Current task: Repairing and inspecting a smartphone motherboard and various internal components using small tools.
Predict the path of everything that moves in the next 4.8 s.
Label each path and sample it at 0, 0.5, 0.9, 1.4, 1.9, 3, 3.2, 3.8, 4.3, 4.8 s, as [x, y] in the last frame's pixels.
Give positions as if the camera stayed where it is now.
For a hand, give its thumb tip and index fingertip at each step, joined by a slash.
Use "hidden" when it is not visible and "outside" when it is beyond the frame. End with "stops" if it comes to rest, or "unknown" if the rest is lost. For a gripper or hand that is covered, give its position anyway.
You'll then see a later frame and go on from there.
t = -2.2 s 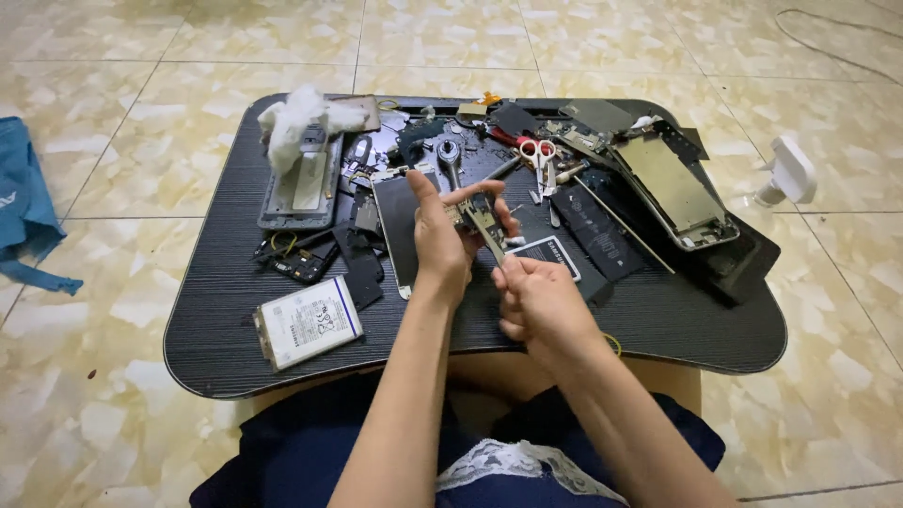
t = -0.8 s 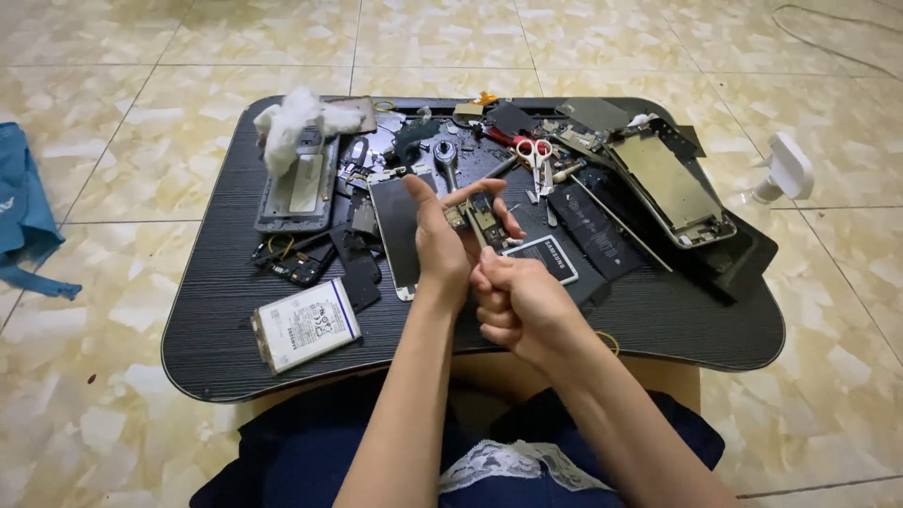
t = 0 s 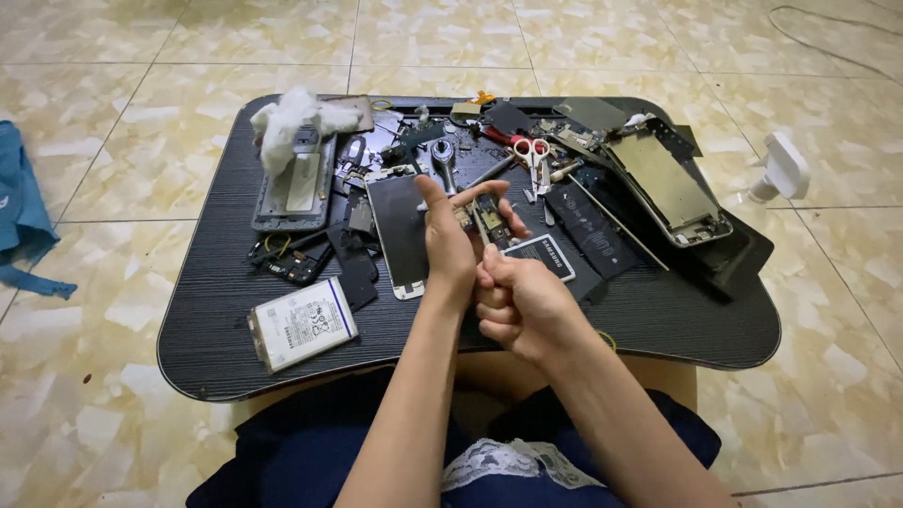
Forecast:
smartphone motherboard: [477, 214] [481, 221] [482, 225] [486, 232] [463, 212] [478, 213] [477, 213] [485, 213] [468, 207] [477, 202]
metal tweezers: [485, 240] [501, 245] [501, 242] [513, 235] [517, 226] [508, 182] [508, 181] [520, 176] [537, 189] [490, 218]
left hand: [412, 179]/[505, 185] [424, 176]/[512, 192] [437, 177]/[502, 207] [450, 175]/[505, 215] [385, 177]/[481, 178] [441, 173]/[514, 180] [441, 172]/[514, 179] [447, 171]/[519, 180] [403, 172]/[492, 171] [420, 170]/[501, 170]
right hand: [489, 242]/[490, 281] [496, 248]/[499, 285] [505, 254]/[519, 280] [528, 250]/[542, 266] [526, 243]/[541, 264] [487, 222]/[486, 205] [482, 223]/[484, 207] [480, 213]/[483, 200] [509, 216]/[497, 228] [494, 224]/[490, 228]

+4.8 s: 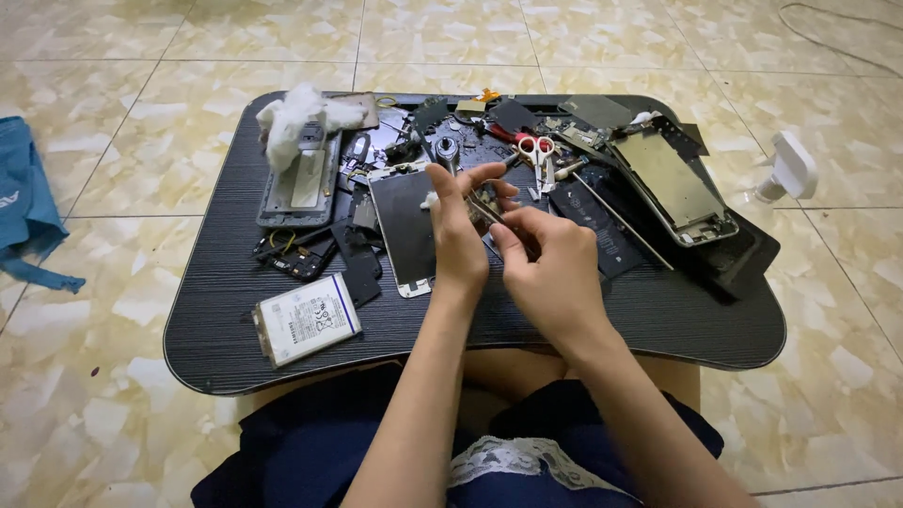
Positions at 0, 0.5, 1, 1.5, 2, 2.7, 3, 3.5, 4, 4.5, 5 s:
smartphone motherboard: [480, 202] [482, 200] [484, 200] [488, 200] [495, 215] [485, 209] [492, 208] [505, 205] [502, 211] [464, 209] [475, 217]
metal tweezers: [492, 217] [493, 215] [492, 216] [492, 217] [505, 207] [497, 217] [499, 215] [503, 214] [507, 214] [505, 221] [562, 213]
left hand: [422, 170]/[503, 169] [421, 170]/[501, 164] [426, 167]/[505, 170] [422, 166]/[513, 165] [430, 160]/[514, 182] [429, 165]/[500, 180] [444, 159]/[503, 178] [477, 163]/[514, 178] [475, 174]/[515, 182] [417, 157]/[480, 167] [408, 164]/[480, 189]
right hand: [497, 223]/[492, 228] [499, 219]/[492, 222] [502, 224]/[487, 235] [497, 229]/[486, 237] [518, 211]/[511, 221] [504, 226]/[498, 227] [508, 223]/[503, 227] [514, 218]/[502, 228] [505, 221]/[494, 233] [514, 222]/[501, 236] [574, 226]/[572, 235]

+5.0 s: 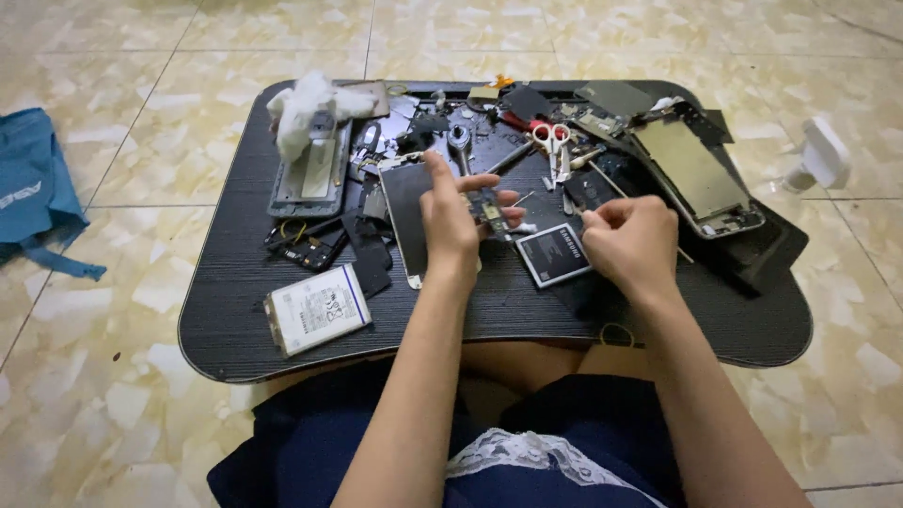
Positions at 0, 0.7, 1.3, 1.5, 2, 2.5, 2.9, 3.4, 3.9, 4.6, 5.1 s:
smartphone motherboard: [487, 210] [495, 218] [497, 217] [496, 217] [502, 225] [513, 226] [511, 229] [495, 216] [492, 215] [469, 208] [465, 210]
metal tweezers: [576, 206] [566, 189] [591, 172] [595, 173] [557, 188] [556, 205] [583, 193] [604, 170] [620, 166] [597, 205] [555, 289]
left hand: [420, 155]/[493, 182] [427, 168]/[506, 193] [431, 166]/[511, 193] [432, 165]/[509, 192] [446, 165]/[519, 196] [477, 161]/[520, 187] [460, 162]/[515, 187] [425, 171]/[512, 179] [423, 173]/[507, 177] [399, 173]/[481, 170] [400, 166]/[477, 175]
right hand: [588, 220]/[586, 229] [570, 198]/[572, 201] [564, 185]/[593, 161] [571, 163]/[579, 160] [504, 194]/[531, 177] [529, 215]/[529, 213] [572, 189]/[573, 193] [573, 178]/[576, 172] [606, 169]/[604, 167] [559, 190]/[560, 225] [552, 201]/[514, 205]

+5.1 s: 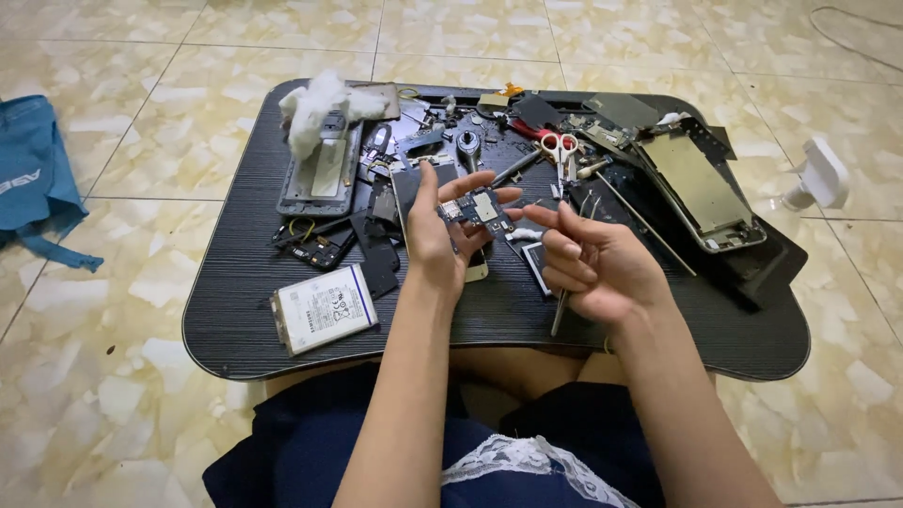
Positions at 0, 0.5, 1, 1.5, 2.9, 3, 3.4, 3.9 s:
smartphone motherboard: [474, 209] [475, 208] [489, 226] [490, 229] [472, 214] stops
metal tweezers: [563, 289] [561, 289] [560, 290] [560, 290] [541, 225] [532, 215] [510, 240] [510, 242]
left hand: [412, 163]/[487, 175] [418, 164]/[488, 175] [520, 220]/[525, 198] [524, 216]/[525, 197] [412, 176]/[491, 180] [406, 176]/[490, 180] [400, 171]/[488, 177] [404, 167]/[497, 175]
right hand: [562, 203]/[525, 205] [558, 202]/[521, 205] [562, 201]/[523, 200] [560, 200]/[523, 200] [538, 214]/[510, 214] [536, 219]/[521, 222] [521, 250]/[507, 264] [523, 255]/[513, 266]

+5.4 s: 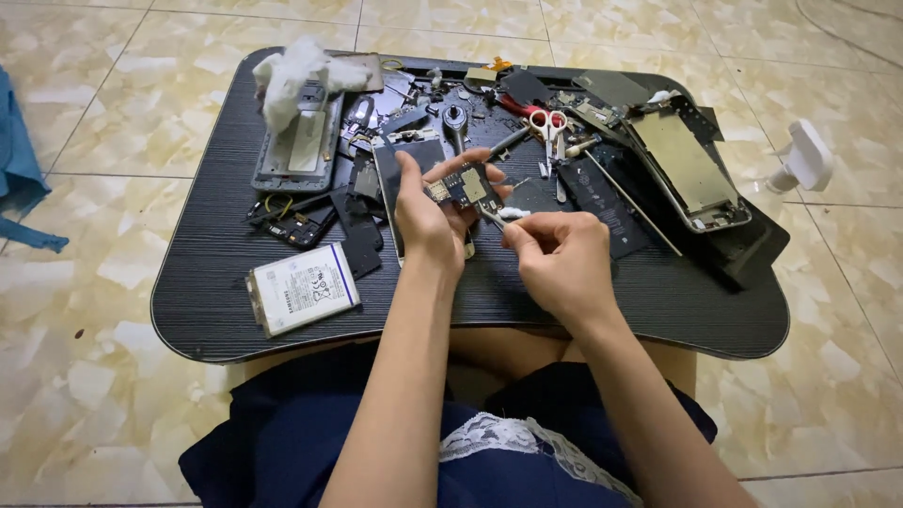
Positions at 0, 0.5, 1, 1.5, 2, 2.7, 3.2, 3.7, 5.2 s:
smartphone motherboard: [463, 188] [469, 189] [468, 189] [468, 190] [472, 189] [477, 194] [485, 186] [495, 181] [469, 179]
left hand: [392, 152]/[484, 151] [399, 149]/[492, 158] [400, 150]/[490, 155] [399, 150]/[490, 157] [402, 149]/[495, 157] [429, 135]/[510, 172] [453, 141]/[497, 156] [474, 151]/[512, 150] [440, 145]/[483, 154]
right hand: [514, 233]/[501, 236] [512, 234]/[499, 247] [510, 235]/[500, 247] [508, 234]/[499, 250] [510, 234]/[499, 245] [517, 240]/[505, 246] [523, 231]/[512, 244] [523, 222]/[514, 239] [518, 220]/[514, 253]

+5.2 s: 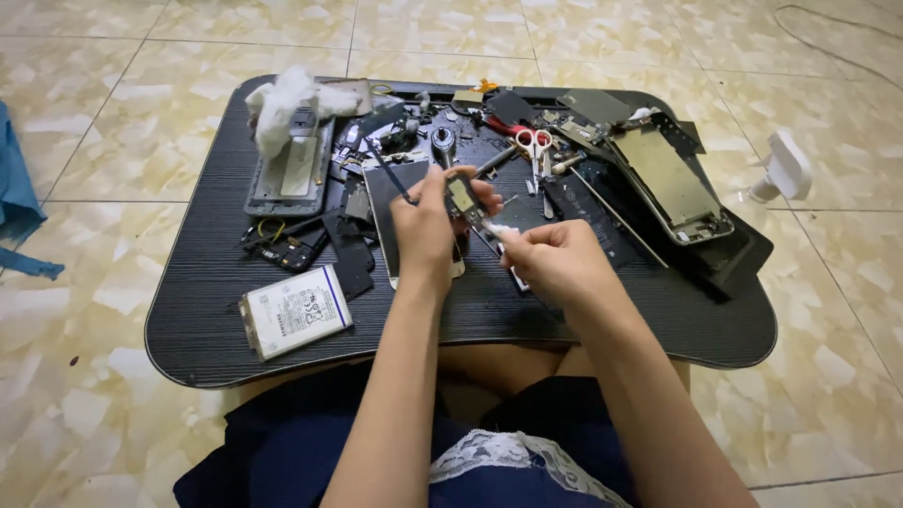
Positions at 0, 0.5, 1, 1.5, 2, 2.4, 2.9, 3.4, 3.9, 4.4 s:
smartphone motherboard: [459, 196] [474, 208] [474, 207] [474, 206] [475, 205] [476, 205] [477, 199] stops
left hand: [429, 164]/[471, 172] [452, 177]/[490, 184] [453, 176]/[491, 181] [453, 175]/[491, 179] [453, 175]/[492, 178] [456, 176]/[492, 179] [455, 167]/[494, 170] [463, 163]/[499, 169] [463, 166]/[501, 169] [476, 168]/[514, 183]

